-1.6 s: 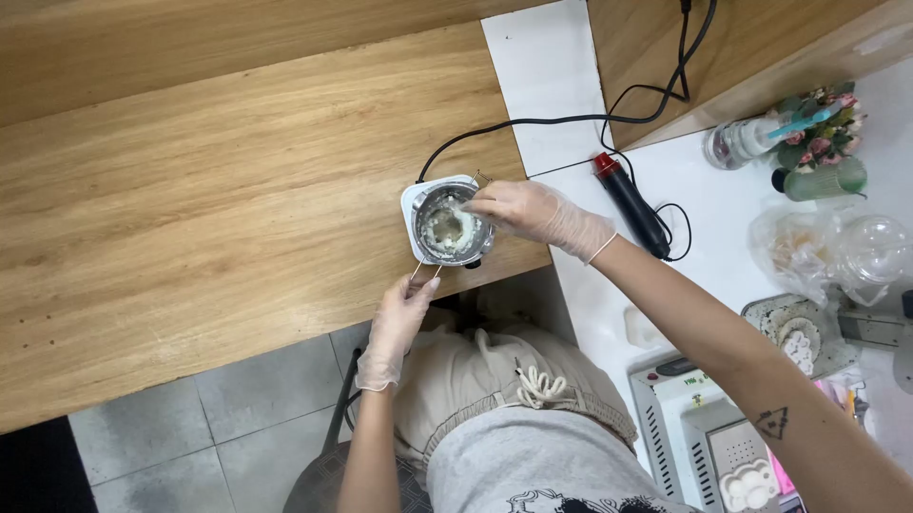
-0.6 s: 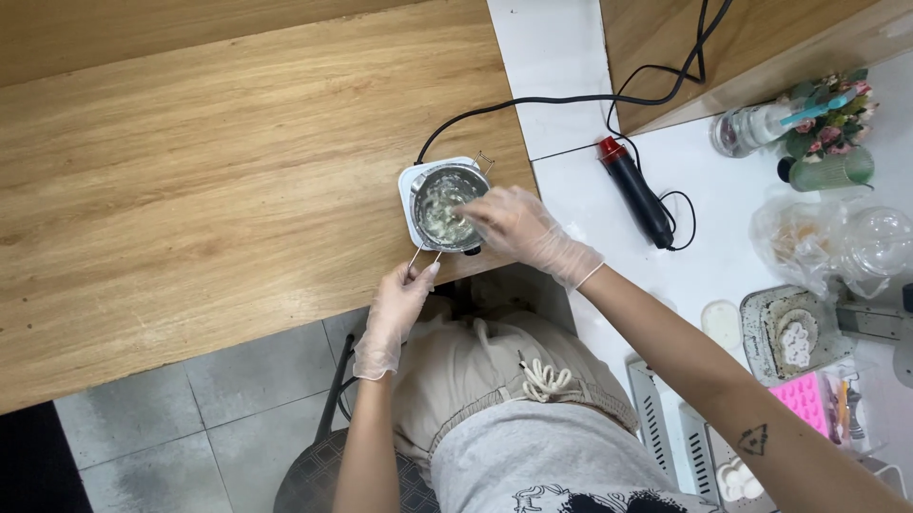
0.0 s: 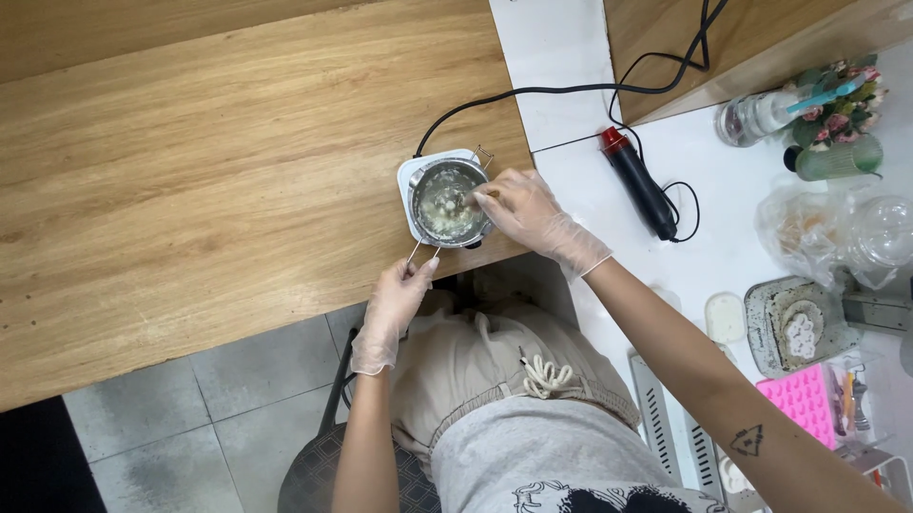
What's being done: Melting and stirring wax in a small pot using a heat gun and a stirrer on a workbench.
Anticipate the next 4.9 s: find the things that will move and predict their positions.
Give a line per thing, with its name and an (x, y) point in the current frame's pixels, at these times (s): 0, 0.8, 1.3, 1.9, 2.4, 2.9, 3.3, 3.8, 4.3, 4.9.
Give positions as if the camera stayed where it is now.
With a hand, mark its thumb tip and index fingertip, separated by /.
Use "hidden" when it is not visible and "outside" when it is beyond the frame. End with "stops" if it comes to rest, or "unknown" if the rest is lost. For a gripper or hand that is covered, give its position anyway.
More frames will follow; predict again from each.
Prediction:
small metal melting pot with wire handle: (449, 204) (452, 202) (451, 202) (453, 204) (451, 206) (454, 206) (442, 208) (440, 200) (431, 185) (431, 185)
gold stirring spoon: (471, 197) (477, 189) (473, 176) (474, 186) (476, 185) (472, 196) (469, 196) (456, 178) stops
left hand: (431, 267)/(425, 287) (431, 267)/(424, 287) (431, 267)/(425, 288) (431, 266)/(425, 288) (431, 272)/(424, 291) (435, 268)/(427, 291) (430, 271)/(420, 292) (425, 265)/(405, 269) (377, 330)/(355, 331) (378, 325)/(391, 315)
right hand: (480, 196)/(477, 207) (488, 174)/(486, 179) (487, 170)/(482, 174) (487, 181)/(484, 181) (491, 189)/(486, 187) (481, 192)/(481, 200) (508, 176)/(528, 159) (603, 228)/(591, 228) (469, 230)/(455, 238) (469, 222)/(456, 218)

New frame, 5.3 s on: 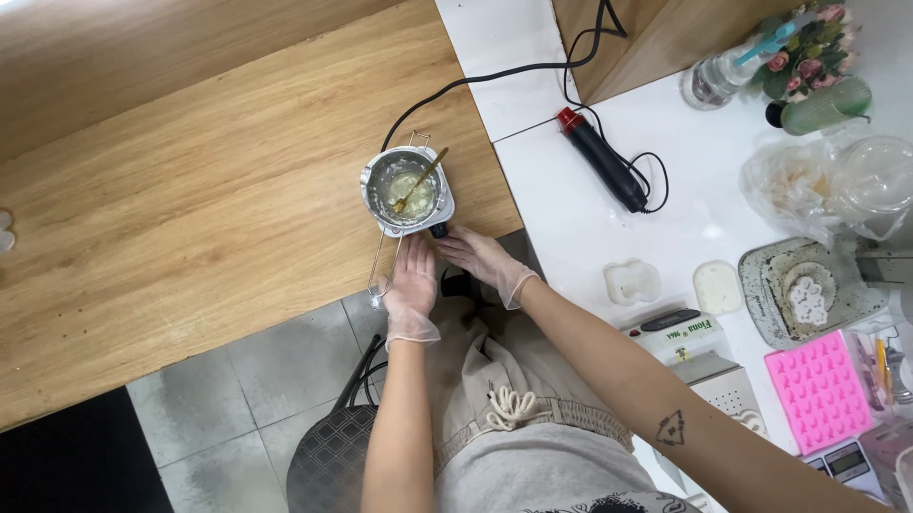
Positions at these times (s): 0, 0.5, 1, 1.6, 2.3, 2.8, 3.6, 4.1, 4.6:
black heat gun with red nozzle: (602, 160) (602, 160) (602, 160) (602, 160) (615, 143) (624, 149) (653, 194) (638, 196) (521, 166)
left hand: (377, 272)/(404, 237) (380, 270)/(408, 239) (360, 310)/(392, 282) (331, 332)/(365, 299) (306, 353)/(334, 318) (329, 316)/(348, 291) (342, 313)/(359, 289) (363, 307)/(371, 291) (421, 294)/(386, 251)
right hand: (452, 227)/(447, 232) (447, 228)/(430, 241) (447, 235)/(432, 238) (434, 252)/(444, 252) (670, 150)/(626, 174) (658, 155)/(646, 158) (711, 125)/(667, 149) (690, 134)/(674, 151) (546, 129)/(530, 139)

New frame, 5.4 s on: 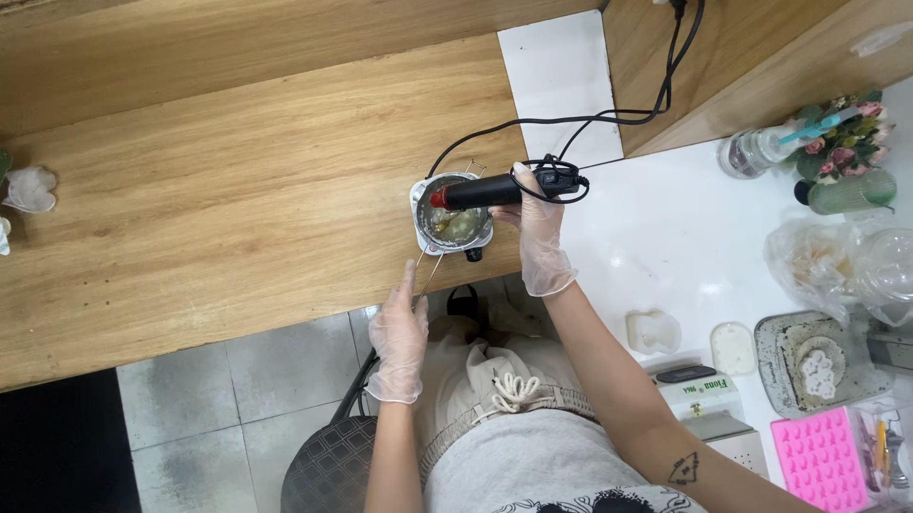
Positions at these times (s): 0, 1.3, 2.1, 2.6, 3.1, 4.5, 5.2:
black heat gun with red nozzle: (502, 190) (500, 188) (502, 182) (491, 173) (491, 174) (483, 181) (491, 166)
left hand: (422, 302)/(412, 258) (421, 302)/(414, 260) (402, 300)/(406, 251) (384, 281)/(392, 239) stops
right hand: (520, 164)/(527, 184) (515, 161)/(527, 182) (498, 150)/(514, 168) (490, 144)/(502, 162) (487, 144)/(501, 164) (461, 158)/(475, 152) (484, 140)/(501, 156)

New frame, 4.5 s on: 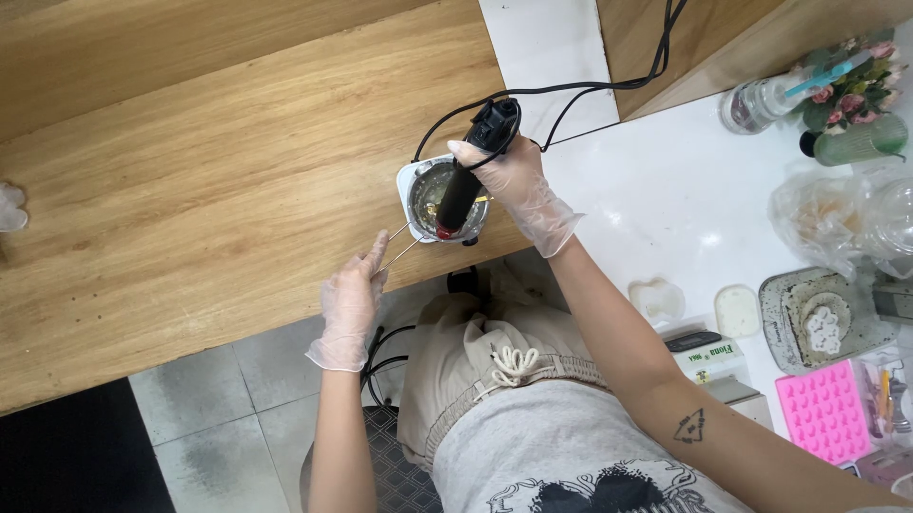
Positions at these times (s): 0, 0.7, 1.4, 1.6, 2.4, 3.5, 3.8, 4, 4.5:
black heat gun with red nozzle: (472, 170) (479, 153) (482, 161) (487, 162) (480, 168) (495, 165) (485, 162) (481, 162) (501, 153)
left hand: (382, 277)/(388, 235) (382, 280)/(387, 237) (401, 288)/(395, 246) (401, 290)/(396, 248) (405, 290)/(399, 249) (406, 292)/(395, 250) stops
right hand: (446, 146)/(461, 139) (470, 126)/(489, 141) (460, 172)/(470, 154) (465, 170)/(478, 153) (456, 174)/(471, 155) (503, 146)/(508, 155) (493, 142)/(501, 157) (489, 137)/(499, 154) (474, 124)/(500, 138)

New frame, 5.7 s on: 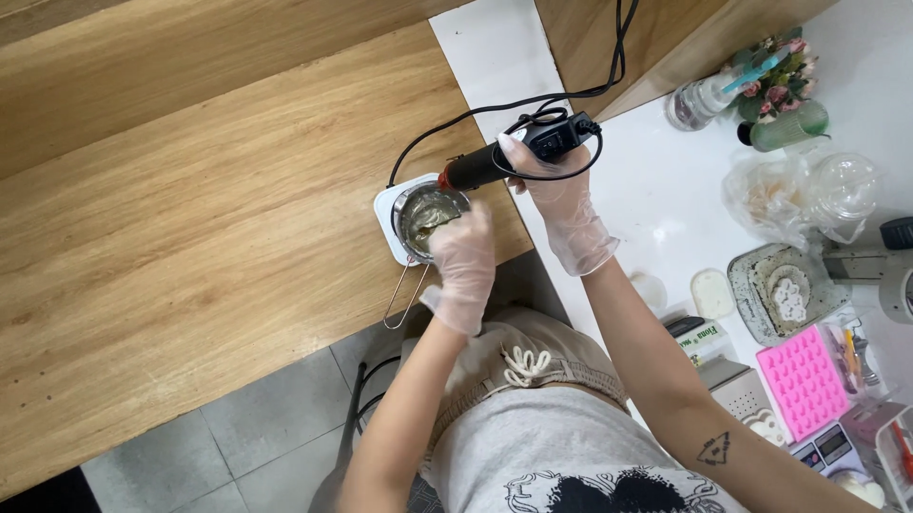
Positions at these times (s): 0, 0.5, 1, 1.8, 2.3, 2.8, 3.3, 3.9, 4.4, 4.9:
small metal melting pot with wire handle: (431, 222) (431, 222) (431, 222) (433, 187) (435, 184) (438, 185) (425, 182) (414, 173) stops
gold stirring spoon: (437, 227) (407, 237) (408, 233) (415, 206) stops
black heat gun with red nozzle: (514, 152) (485, 175) (557, 196) (553, 224) (554, 217) (552, 213) (545, 213) (538, 204) stops
left hand: (469, 217)/(473, 222) (399, 241)/(391, 251) (391, 255)/(386, 255) (422, 273)/(405, 262) (426, 277)/(406, 240) (434, 275)/(412, 233) (426, 256)/(425, 257) (428, 241)/(433, 257) stops
right hand: (501, 136)/(520, 153) (455, 180)/(483, 176) (566, 175)/(572, 179) (595, 202)/(580, 227) (594, 201)/(578, 226) (590, 196)/(575, 220) (580, 195)/(568, 219) (575, 190)/(569, 206) stops

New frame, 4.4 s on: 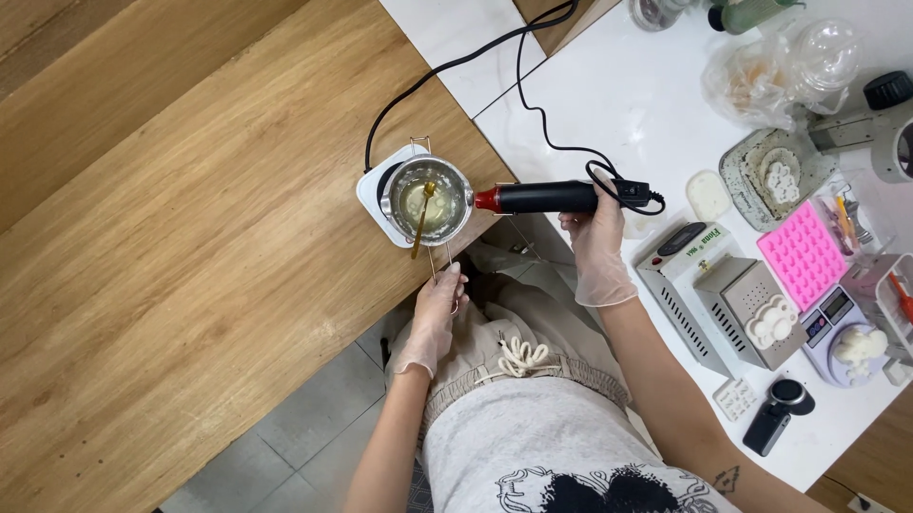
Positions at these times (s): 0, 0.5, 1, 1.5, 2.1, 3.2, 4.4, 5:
right hand: (598, 177)/(591, 189) (598, 178)/(588, 191) (603, 178)/(597, 193) (600, 167)/(594, 184) (595, 160)/(590, 175) (603, 159)/(594, 176) (579, 186)/(579, 185) (555, 188)/(570, 180)

